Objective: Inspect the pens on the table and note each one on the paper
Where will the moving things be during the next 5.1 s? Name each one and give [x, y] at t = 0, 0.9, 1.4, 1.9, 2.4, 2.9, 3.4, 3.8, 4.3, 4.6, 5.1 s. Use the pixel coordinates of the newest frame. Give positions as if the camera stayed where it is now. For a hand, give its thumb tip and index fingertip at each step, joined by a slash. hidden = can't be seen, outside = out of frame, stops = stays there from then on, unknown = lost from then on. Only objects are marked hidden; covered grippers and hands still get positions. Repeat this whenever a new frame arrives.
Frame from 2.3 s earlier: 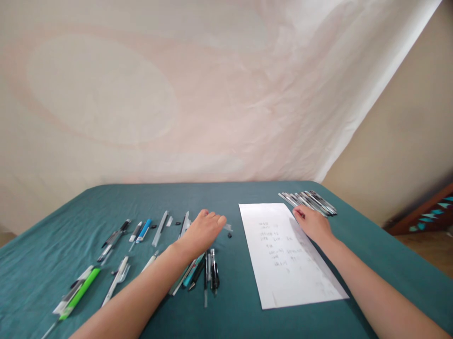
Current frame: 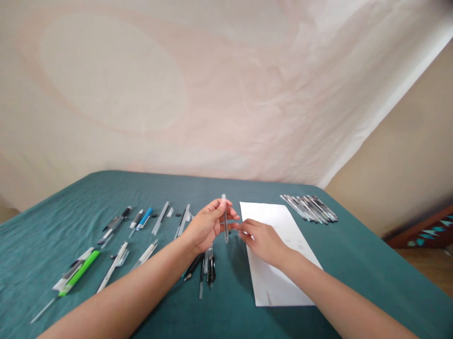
clear pen barrel: [225, 218] [239, 228] [240, 231] [241, 238] [240, 239] [241, 240] [240, 236] [233, 227] [244, 222] [235, 220] [231, 221]
small black pen end plug: hidden [257, 224] [255, 228] [253, 233] [253, 236] [253, 237] [251, 238] hidden hidden hidden [251, 231]
left hand: [228, 202]/[231, 207] [244, 231]/[250, 237] [245, 233]/[249, 242] [248, 235]/[251, 249] [247, 237]/[249, 252] [248, 239]/[250, 252] [242, 237]/[247, 240] [237, 232]/[243, 234] [234, 232]/[239, 233] [241, 227]/[237, 226] [237, 223]/[234, 222]
right hand: [243, 234]/[237, 233] [260, 228]/[256, 223] [258, 231]/[254, 227] [256, 235]/[253, 234] [255, 238]/[252, 235] [255, 238]/[254, 241] [252, 241]/[251, 243] [253, 234]/[251, 237] stops

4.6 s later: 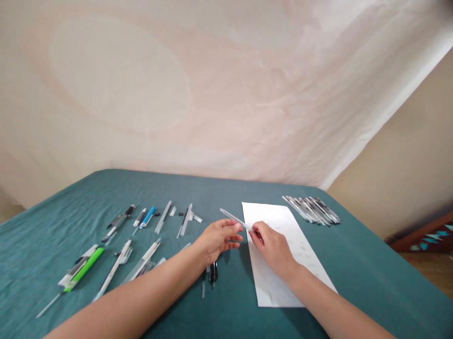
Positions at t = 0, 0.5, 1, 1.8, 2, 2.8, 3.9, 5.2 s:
clear pen barrel: [236, 219] [232, 221] [233, 222] [232, 222] [232, 221] [233, 220] [262, 227] [235, 218]
small black pen end plug: hidden [252, 231] [252, 231] [250, 232] [250, 233] [251, 233] [283, 238] hidden
left hand: [242, 226]/[238, 226] [238, 223]/[235, 222] [238, 223]/[235, 221] [237, 224]/[234, 221] [237, 223]/[234, 221] [236, 219]/[235, 220] [234, 231]/[238, 231] [227, 210]/[230, 210]
right hand: [253, 233]/[253, 234] [254, 234]/[253, 237] [253, 235]/[253, 233] [253, 236]/[252, 238] [252, 237]/[252, 237] [252, 234]/[252, 245] [262, 231]/[251, 219] [257, 233]/[254, 233]

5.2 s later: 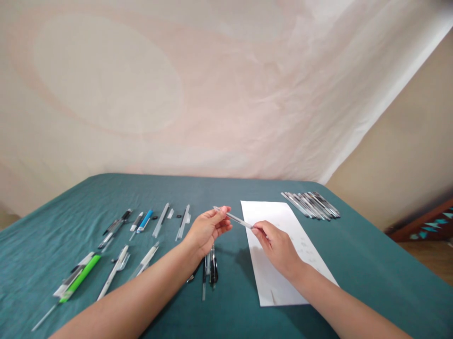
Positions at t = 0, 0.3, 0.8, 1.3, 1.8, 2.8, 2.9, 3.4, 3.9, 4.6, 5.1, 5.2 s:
clear pen barrel: [234, 218] [233, 216] [234, 218] [248, 230] [296, 204] [286, 215] stops
small black pen end plug: hidden hidden hidden [271, 245] [316, 217] hidden hidden hidden hidden [303, 210] stops
left hand: [226, 209]/[229, 210] [224, 209]/[228, 210] [226, 210]/[229, 211] [236, 217]/[241, 220] [253, 248]/[260, 240] [259, 272]/[264, 269] [259, 273]/[263, 271] [258, 276]/[261, 272] [258, 278]/[260, 276] [259, 280]/[259, 281] stops
right hand: [257, 232]/[254, 232] [257, 232]/[254, 233] [256, 233]/[257, 243] [250, 249]/[249, 223] [292, 203]/[285, 196] [277, 214]/[276, 216] [276, 215]/[276, 217] [277, 214]/[274, 215] [276, 215]/[276, 216] stops

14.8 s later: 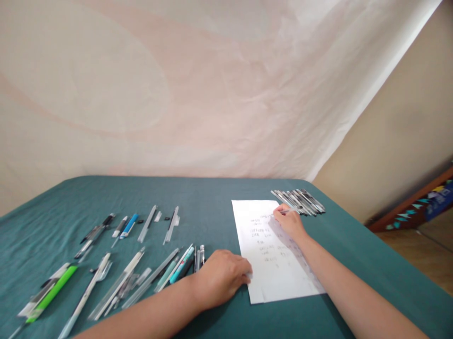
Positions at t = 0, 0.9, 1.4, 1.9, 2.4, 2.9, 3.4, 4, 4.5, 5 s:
clear pen barrel: [284, 213] [284, 212] [284, 213] [284, 212] [284, 212] [275, 211] [261, 227] [243, 239] [236, 242] [232, 246]
small black pen end plug: hidden hidden hidden hidden hidden hidden [281, 213] [263, 241] hidden hidden
clear pen cap: hidden hidden hidden hidden hidden [237, 233] [239, 241] [223, 236] [218, 238] [224, 246]
left hand: [250, 279]/[249, 281] [250, 280]/[249, 281] [250, 280]/[249, 281] [250, 279]/[249, 281] [250, 279]/[249, 281] [245, 242]/[246, 241] [246, 245]/[246, 250] [227, 232]/[225, 245] [232, 241]/[233, 245] [227, 248]/[233, 251]
right hand: [277, 213]/[275, 215] [277, 214]/[276, 216] [277, 214]/[276, 216] [278, 214]/[277, 216] [278, 213]/[278, 216] [271, 210]/[266, 211] [255, 231]/[254, 231] [244, 248]/[242, 239] [242, 248]/[238, 248] [242, 249]/[239, 250]

